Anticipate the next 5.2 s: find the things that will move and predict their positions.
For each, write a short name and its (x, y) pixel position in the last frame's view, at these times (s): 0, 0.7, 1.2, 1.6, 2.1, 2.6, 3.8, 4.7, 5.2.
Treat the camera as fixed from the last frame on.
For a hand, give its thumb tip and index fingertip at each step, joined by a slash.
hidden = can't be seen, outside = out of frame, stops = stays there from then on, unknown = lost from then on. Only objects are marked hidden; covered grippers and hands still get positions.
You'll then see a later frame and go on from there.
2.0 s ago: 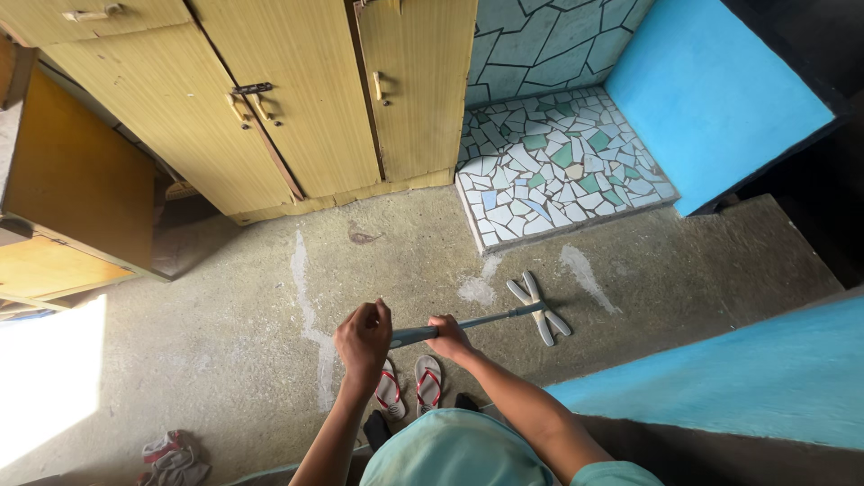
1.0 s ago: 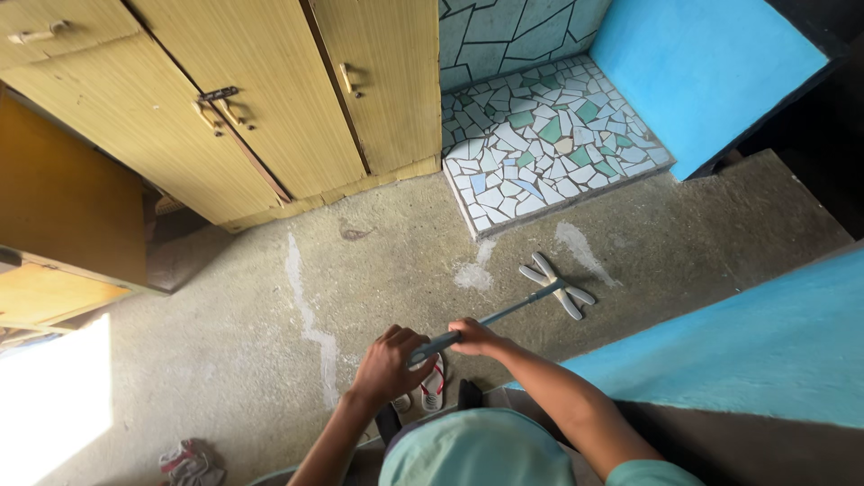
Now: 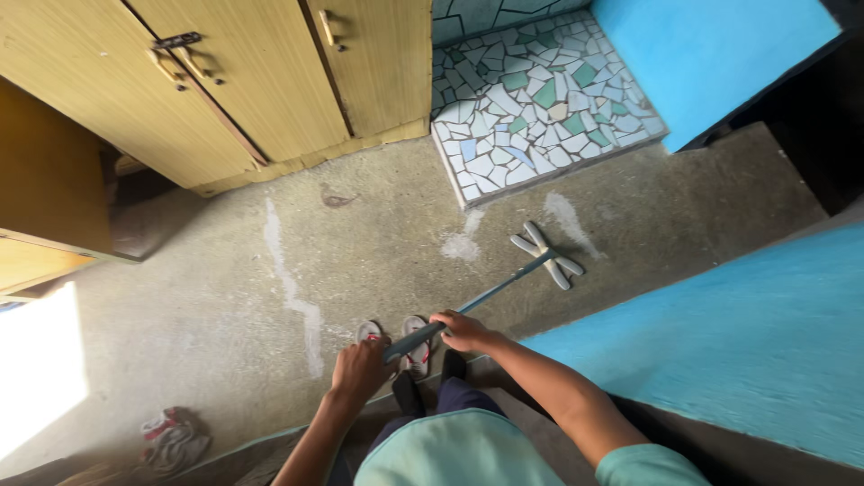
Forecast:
blue-handled mop with X-shaped head: (479, 298) (507, 291) (524, 294) (519, 296) (499, 299) (496, 294) (512, 288) (461, 304) (466, 299)
left hand: (398, 359)/(386, 343) (413, 350)/(400, 342) (444, 356)/(426, 348) (440, 359)/(427, 350) (401, 357)/(391, 346) (403, 344)/(390, 337) (420, 330)/(415, 319) (287, 307)/(309, 328) (305, 302)/(313, 334)
right hand: (443, 336)/(432, 322) (447, 321)/(447, 314) (472, 319)/(470, 315) (469, 321)/(468, 318) (437, 325)/(437, 323) (437, 324)/(441, 320) (454, 314)/(454, 301) (393, 325)/(392, 314) (403, 323)/(404, 314)

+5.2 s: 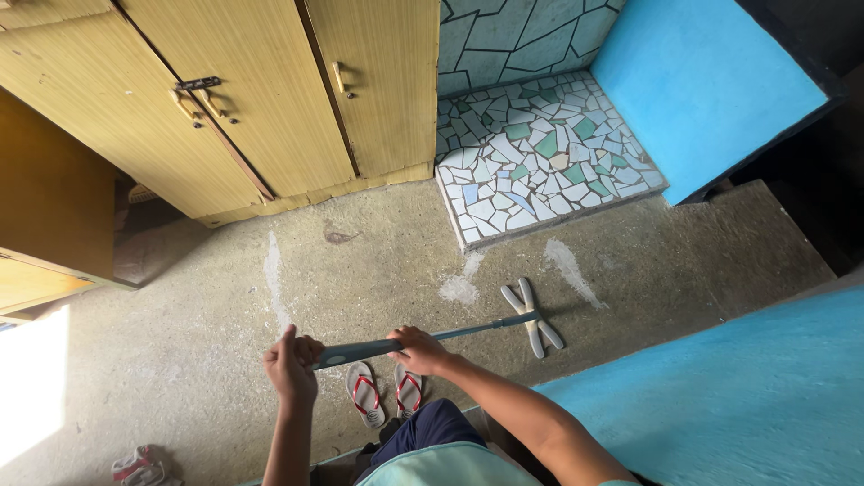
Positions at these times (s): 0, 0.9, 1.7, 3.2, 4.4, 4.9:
blue-handled mop with X-shaped head: (452, 333) (515, 330) (523, 344) (474, 342) (492, 343) (494, 345)
left hand: (291, 330)/(297, 362) (414, 343)/(418, 365) (440, 384)/(433, 360) (367, 382)/(330, 382) (402, 381)/(375, 376) (400, 391)/(378, 383)
right hand: (390, 356)/(391, 347) (466, 341)/(466, 340) (463, 371)/(468, 365) (403, 366)/(412, 367) (432, 360)/(439, 362) (436, 368)/(442, 371)

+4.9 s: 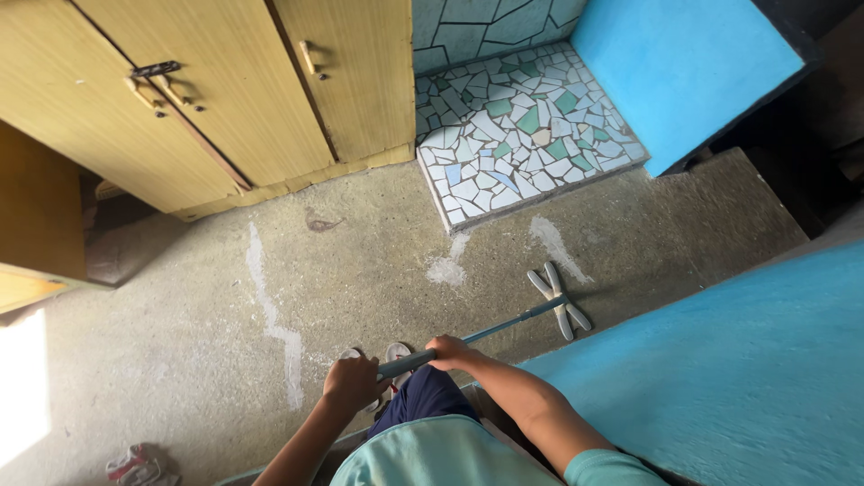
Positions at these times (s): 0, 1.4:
blue-handled mop with X-shaped head: (483, 333) (446, 340)
left hand: (390, 385)/(368, 378) (346, 408)/(324, 398)
right hand: (427, 360)/(432, 361) (392, 369)/(402, 372)

